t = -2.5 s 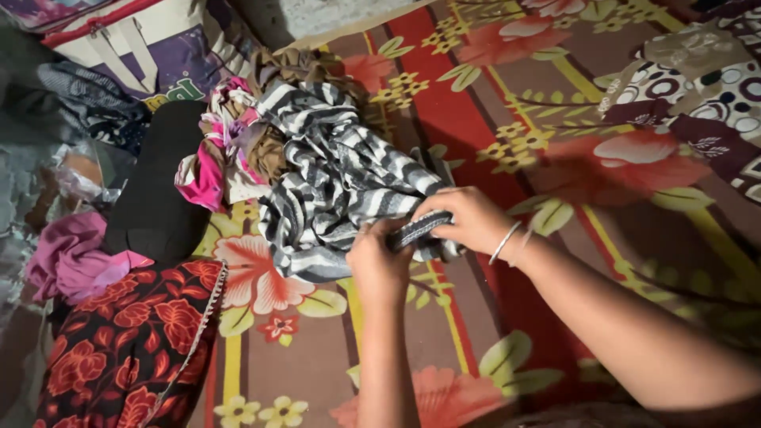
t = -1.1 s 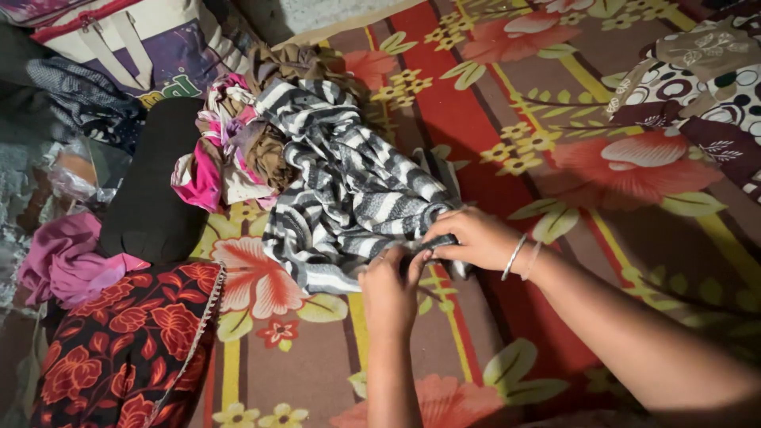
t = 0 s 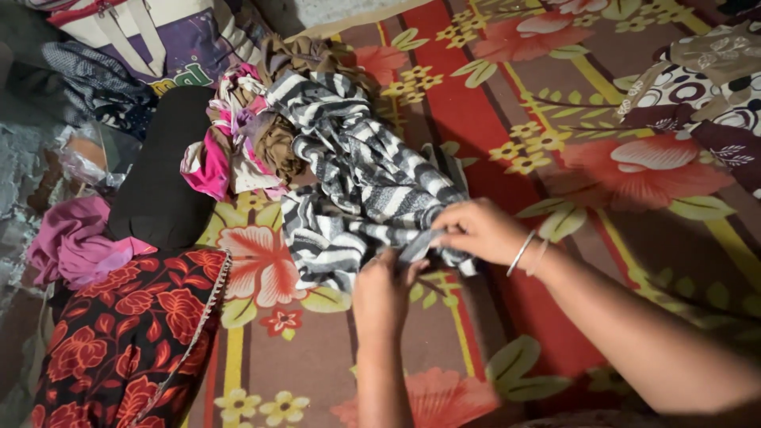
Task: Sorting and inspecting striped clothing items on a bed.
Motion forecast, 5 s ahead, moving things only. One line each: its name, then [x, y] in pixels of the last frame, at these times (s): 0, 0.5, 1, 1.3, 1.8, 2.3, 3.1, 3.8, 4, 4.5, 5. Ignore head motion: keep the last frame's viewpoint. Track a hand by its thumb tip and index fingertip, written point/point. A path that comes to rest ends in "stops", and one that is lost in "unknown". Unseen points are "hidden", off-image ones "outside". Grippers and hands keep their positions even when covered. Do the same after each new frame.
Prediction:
black, grey and white striped garment: [360, 190] [362, 192] [365, 184] [370, 184] [375, 182] [366, 179] [364, 167] [369, 191] [369, 201] [375, 188] [389, 212]
left hand: [417, 261]/[398, 264] [383, 263]/[379, 258] [403, 267]/[394, 254] [370, 269]/[364, 265] [409, 257]/[401, 240] [367, 269]/[355, 268] [362, 233]/[371, 241] [333, 252]/[328, 255] [326, 279]/[319, 285] [376, 299]/[360, 295] [419, 310]/[381, 296]
right hand: [437, 243]/[435, 234] [430, 258]/[409, 220] [445, 231]/[428, 225] [466, 208]/[451, 194] [419, 267]/[405, 235] [435, 210]/[423, 205] [389, 247]/[373, 197] [385, 227]/[386, 201] [427, 272]/[416, 246] [409, 302]/[402, 278] [423, 301]/[401, 262]

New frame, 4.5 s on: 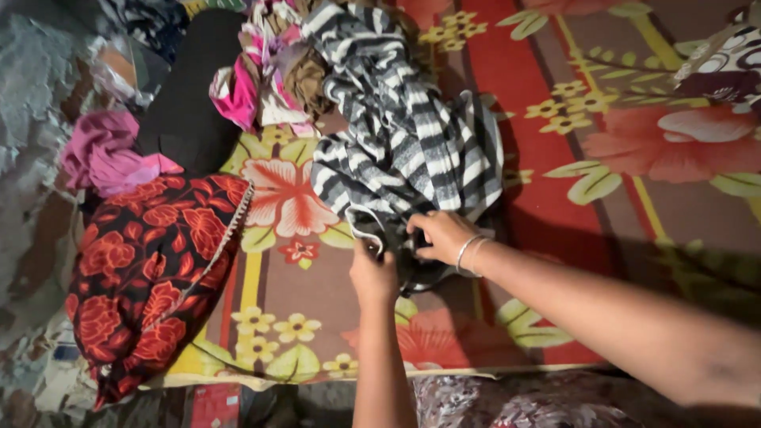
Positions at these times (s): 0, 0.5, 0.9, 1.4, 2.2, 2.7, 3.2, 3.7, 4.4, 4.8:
black, grey and white striped garment: [396, 143] [407, 169] [409, 178] [414, 182] [401, 172] [396, 159] [393, 162] [396, 163] [396, 149] [394, 149]
left hand: [388, 250]/[373, 245] [428, 266]/[392, 249] [420, 267]/[391, 251] [408, 252]/[398, 255] [350, 213]/[362, 221] [320, 250]/[331, 252] [362, 261]/[352, 260] [432, 271]/[420, 258] [439, 236]/[429, 235] [430, 237]/[427, 237]
right hand: [420, 255]/[414, 232] [432, 256]/[415, 218] [448, 271]/[437, 240] [451, 280]/[455, 260] [409, 200]/[406, 205] [390, 255]/[385, 207] [404, 257]/[405, 254] [448, 262]/[448, 235] [455, 237]/[446, 222] [454, 264]/[442, 231]

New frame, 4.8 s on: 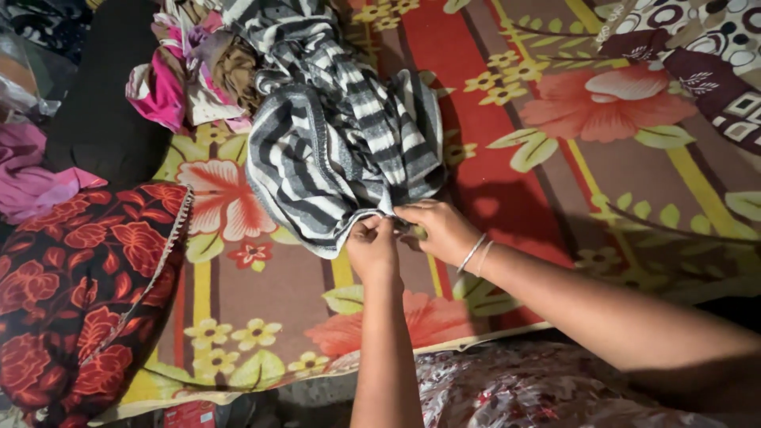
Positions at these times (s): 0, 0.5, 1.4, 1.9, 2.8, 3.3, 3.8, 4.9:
black, grey and white striped garment: [337, 128] [345, 120] [350, 120] [350, 122] [347, 130] [345, 125] [346, 125] [337, 127]
left hand: [385, 218]/[383, 218] [393, 222]/[384, 193] [424, 229]/[433, 201] [396, 226]/[389, 201] [393, 216]/[391, 205] [343, 229]/[345, 225] [341, 228]/[351, 224] [311, 233]/[295, 228]
right hand: [412, 242]/[395, 209] [426, 214]/[415, 197] [448, 206]/[432, 199] [456, 197]/[442, 188] [419, 221]/[401, 194] [432, 191]/[428, 207] [392, 214]/[382, 200] [341, 231]/[345, 220]

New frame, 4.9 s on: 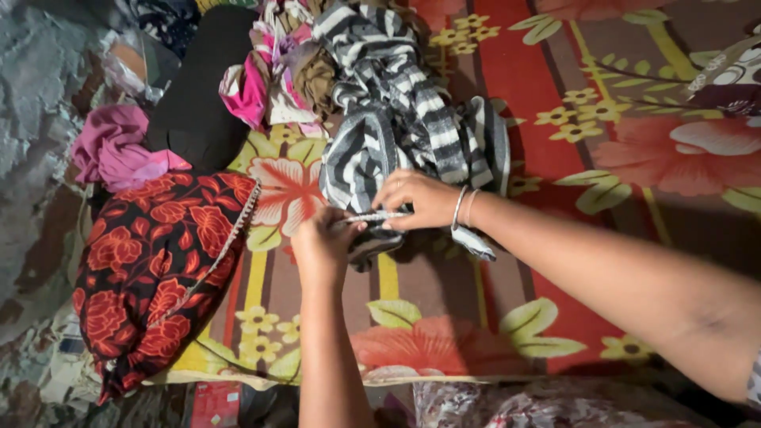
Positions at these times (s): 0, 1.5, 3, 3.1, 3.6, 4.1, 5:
black, grey and white striped garment: [402, 131] [408, 132] [409, 134] [410, 133] [409, 145] stops
left hand: [362, 225]/[348, 219] [378, 226]/[364, 175] [411, 241]/[397, 191] [407, 235]/[395, 213] [310, 236]/[300, 233] [416, 216]/[409, 186] [430, 230]/[405, 174]
right hand: [390, 228]/[395, 219] [379, 213]/[375, 204] [409, 220]/[418, 211] [406, 227]/[412, 217] [447, 196]/[444, 188] [423, 206]/[412, 187] [436, 199]/[434, 192]

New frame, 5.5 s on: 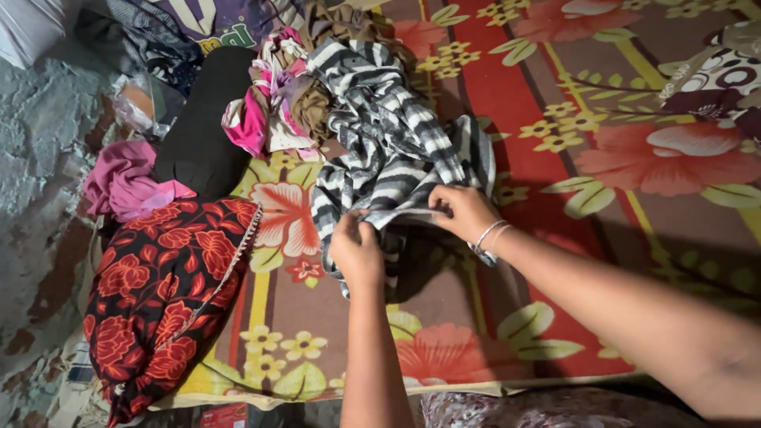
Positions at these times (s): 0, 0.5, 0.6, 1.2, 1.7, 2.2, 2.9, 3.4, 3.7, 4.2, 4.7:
left hand: [362, 223]/[363, 212] [330, 218]/[328, 205] [358, 218]/[336, 191] [374, 213]/[371, 198] [384, 200]/[371, 199] [351, 217]/[333, 208] [337, 235]/[332, 221] [397, 218]/[392, 176] [378, 227]/[369, 217] [418, 233]/[399, 186] [413, 225]/[410, 200]
right hand: [434, 217]/[435, 206] [427, 190]/[429, 185] [425, 186]/[428, 181] [445, 206]/[436, 195] [410, 222]/[404, 198] [444, 195]/[437, 188] [449, 204]/[457, 201] [402, 221]/[405, 215] [430, 208]/[419, 198] [429, 208]/[424, 201] [427, 212]/[431, 203]

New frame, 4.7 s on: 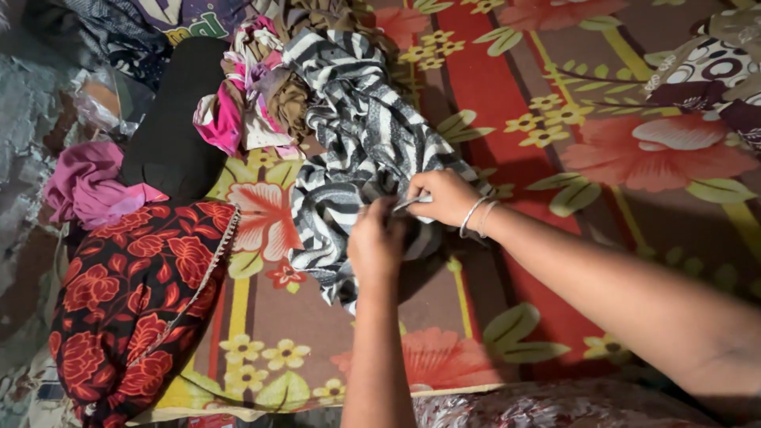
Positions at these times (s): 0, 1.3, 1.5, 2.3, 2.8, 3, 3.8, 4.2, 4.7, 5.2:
left hand: [396, 221]/[392, 196] [382, 214]/[380, 197] [342, 214]/[338, 198] [346, 212]/[343, 210] [378, 209]/[365, 206] [363, 217]/[355, 218] [425, 240]/[415, 236] [432, 243]/[417, 231] [391, 252]/[389, 246] [423, 241]/[418, 236]
right hand: [410, 207]/[415, 198] [391, 211]/[389, 197] [421, 200]/[422, 183] [438, 199]/[440, 191] [426, 212]/[423, 199] [422, 219]/[423, 209] [429, 240]/[418, 238] [430, 235]/[424, 237] [445, 209]/[445, 210] [443, 227]/[439, 223]

